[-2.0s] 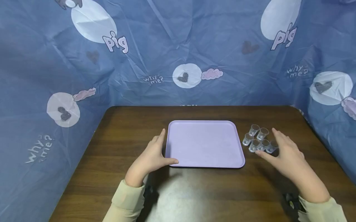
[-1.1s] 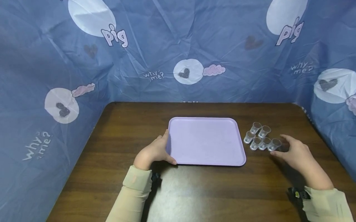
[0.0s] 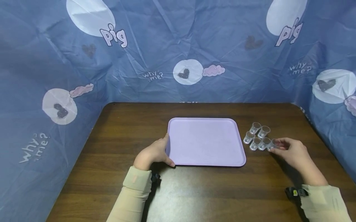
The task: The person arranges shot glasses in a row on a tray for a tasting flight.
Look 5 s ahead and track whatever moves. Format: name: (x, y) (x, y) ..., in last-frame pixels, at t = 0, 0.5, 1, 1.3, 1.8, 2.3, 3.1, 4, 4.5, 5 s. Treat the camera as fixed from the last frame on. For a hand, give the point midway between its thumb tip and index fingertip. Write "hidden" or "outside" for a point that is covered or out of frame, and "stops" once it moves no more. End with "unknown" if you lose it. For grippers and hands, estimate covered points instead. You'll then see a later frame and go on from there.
clear shot glass: (274, 145) (274, 145) (278, 140) (276, 135) (258, 134) (233, 134) (198, 135) (179, 137) stops
right hand: (266, 143) (266, 143) (271, 138) (267, 135) (250, 134) (226, 135) (194, 135) (177, 136) (176, 137) (183, 133)

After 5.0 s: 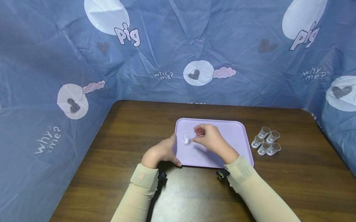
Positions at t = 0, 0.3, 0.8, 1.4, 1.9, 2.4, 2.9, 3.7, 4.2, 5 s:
clear shot glass: (274, 149) (274, 149) (274, 149) (274, 149) (274, 149) (274, 149) (274, 149) (275, 149) (278, 150) (284, 143)
right hand: (191, 133) (201, 128) (220, 125) (244, 127) (262, 131) (272, 137) (271, 144) (265, 148) (269, 148) (273, 141)

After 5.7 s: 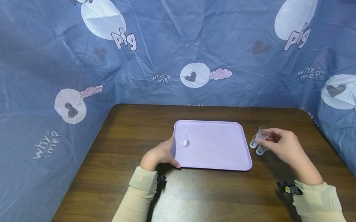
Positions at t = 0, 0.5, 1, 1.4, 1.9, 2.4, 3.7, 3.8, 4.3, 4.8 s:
clear shot glass: (262, 137) (239, 137) (220, 140) (206, 142) (197, 141) (194, 140) stops
right hand: (254, 137) (232, 138) (213, 140) (202, 142) (193, 141) (191, 140) (193, 138) (194, 137) (204, 135) (216, 133)

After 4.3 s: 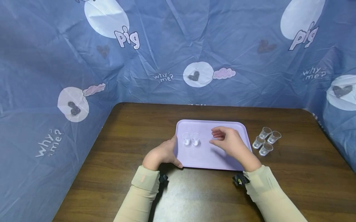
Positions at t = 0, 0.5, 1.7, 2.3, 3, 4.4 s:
right hand: (207, 135) (219, 133) (252, 134) (260, 139) (260, 146) (258, 149)

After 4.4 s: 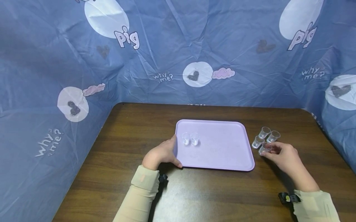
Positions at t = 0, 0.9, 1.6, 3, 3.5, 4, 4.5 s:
clear shot glass: (265, 149) (266, 148) (254, 144) (220, 140) (211, 140) (207, 140) (205, 140)
right hand: (258, 148) (258, 147) (246, 146) (215, 140) (207, 140) (203, 140) (202, 140)

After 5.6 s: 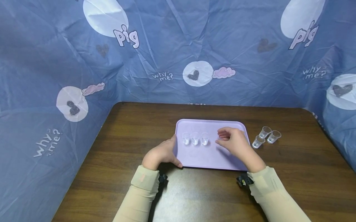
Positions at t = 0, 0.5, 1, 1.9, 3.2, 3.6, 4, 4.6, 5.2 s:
clear shot glass: (258, 142) (258, 142) (258, 142) (258, 142) (258, 141) (258, 141) (258, 141) (258, 138) (248, 136)
right hand: (213, 135) (225, 133) (237, 132) (252, 135) (253, 139) (251, 139) (251, 140) (251, 137) (241, 136)

